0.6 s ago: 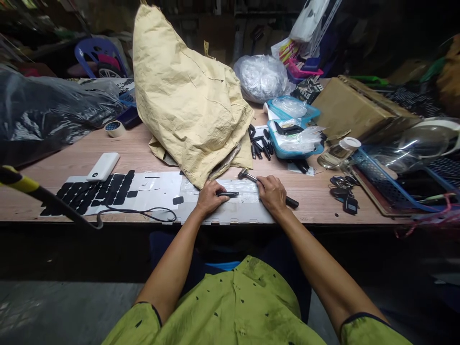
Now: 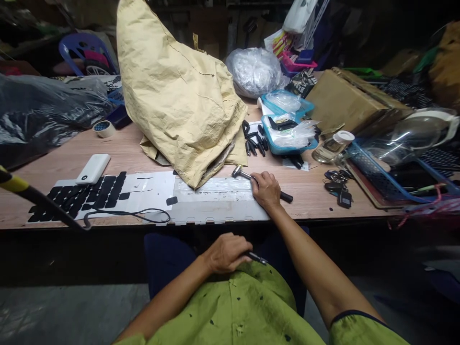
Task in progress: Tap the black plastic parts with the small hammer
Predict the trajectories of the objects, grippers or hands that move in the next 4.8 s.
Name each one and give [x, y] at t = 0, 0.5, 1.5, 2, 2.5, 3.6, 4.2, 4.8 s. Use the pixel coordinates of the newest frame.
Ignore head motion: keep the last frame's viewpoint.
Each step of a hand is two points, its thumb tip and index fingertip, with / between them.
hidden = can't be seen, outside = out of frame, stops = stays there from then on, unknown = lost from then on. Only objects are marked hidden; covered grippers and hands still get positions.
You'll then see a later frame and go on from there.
small hammer with black handle: [262, 185] [262, 185] [262, 186] [261, 186] [262, 186] [262, 186] [256, 206] [253, 210]
black plastic part: hidden hidden hidden hidden [207, 166] [226, 193] stops
left hand: [248, 252]/[249, 247] [227, 249]/[230, 239] [186, 163]/[178, 146] [205, 168]/[200, 150] [206, 171]/[210, 157] [226, 193]/[228, 189] [227, 198]/[228, 193] [228, 198]/[230, 193]
right hand: [253, 180]/[249, 177] [252, 180]/[249, 177] [251, 180]/[248, 177] [251, 180]/[248, 178] [251, 180]/[248, 178] [251, 180]/[248, 178] [252, 200]/[244, 194] [249, 207]/[241, 198]

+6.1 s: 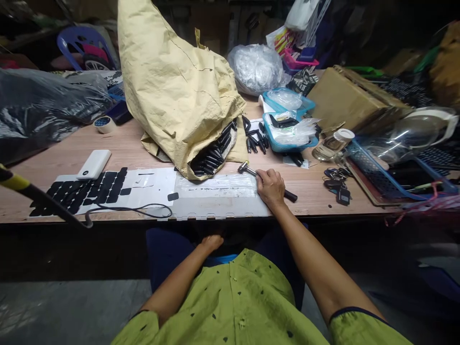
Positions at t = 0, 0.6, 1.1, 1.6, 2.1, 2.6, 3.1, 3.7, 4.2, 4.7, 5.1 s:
small hammer with black handle: [268, 183] [267, 184] [267, 182] [266, 183] [253, 205] [255, 205] [269, 187] [269, 182] stops
black plastic part: hidden hidden [222, 172] [226, 192] [226, 190] [226, 189] [226, 191] [252, 258] hidden hidden hidden
left hand: [223, 237]/[228, 226] [204, 166]/[208, 163] [225, 176]/[224, 172] [227, 195]/[227, 190] [229, 194]/[230, 190] [229, 194]/[231, 189] [229, 194]/[229, 190] [246, 256]/[248, 247] [228, 246]/[232, 241] [205, 170]/[211, 170] [214, 172]/[215, 169]
right hand: [258, 177]/[255, 173] [257, 177]/[254, 173] [257, 177]/[253, 173] [257, 176]/[253, 173] [248, 198]/[240, 193] [249, 202]/[241, 196] [259, 181]/[255, 176] [258, 176]/[255, 172] stops

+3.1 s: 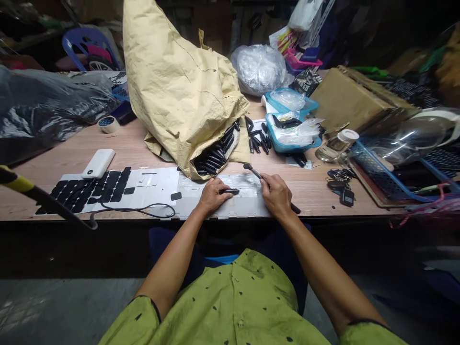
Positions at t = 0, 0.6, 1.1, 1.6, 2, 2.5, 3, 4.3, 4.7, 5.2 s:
black plastic part: [229, 191] [255, 258] hidden hidden hidden hidden hidden hidden hidden hidden
black plastic part: hidden hidden hidden [210, 170] [214, 166] [226, 195] [227, 193] [227, 191] [227, 192] [236, 238]
left hand: [231, 194]/[232, 190] [248, 256]/[250, 247] [230, 246]/[234, 241] [208, 170]/[214, 169] [217, 171]/[218, 169] [231, 199]/[231, 191] [228, 196]/[228, 193] [228, 195]/[228, 193] [228, 194]/[226, 192] [235, 240]/[236, 238]

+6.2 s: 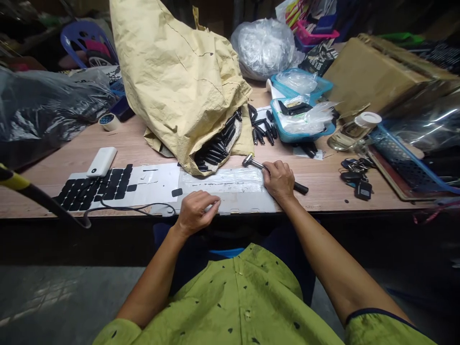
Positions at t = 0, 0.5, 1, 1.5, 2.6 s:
black cable: [138, 208] [138, 208] [131, 215] [126, 220] [112, 218]
left hand: [217, 199]/[219, 203] [94, 247]/[90, 242] [133, 215]/[128, 203] [136, 218]/[132, 220] [97, 218]/[108, 216]
right hand: [264, 170]/[261, 166] [266, 170]/[263, 167] [266, 170]/[264, 167] [165, 208]/[158, 199] [172, 196]/[166, 198]

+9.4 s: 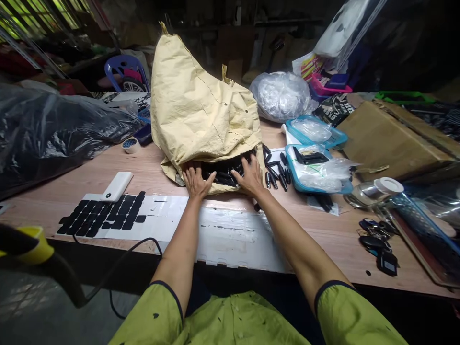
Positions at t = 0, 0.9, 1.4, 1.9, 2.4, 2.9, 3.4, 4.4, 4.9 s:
small hammer with black handle: [290, 229] [290, 229] [286, 227] [292, 243] [261, 271] [245, 270] [252, 270] [282, 227] [282, 227]
black plastic part: hidden hidden [222, 184] [236, 222] [236, 224] [238, 223] [237, 224] [262, 295] hidden
left hand: [213, 174]/[199, 167] [211, 184]/[207, 174] [219, 189]/[222, 184] [233, 224]/[235, 219] [234, 229]/[236, 223] [237, 230]/[237, 226] [238, 230]/[239, 225] [255, 296]/[257, 291] unknown
right hand: [233, 171]/[240, 157] [249, 190]/[250, 176] [287, 231]/[284, 219] [288, 244]/[285, 235] [259, 267]/[255, 248] [249, 264]/[243, 241] [256, 264]/[252, 242] [278, 221]/[276, 212] [277, 220]/[275, 211]

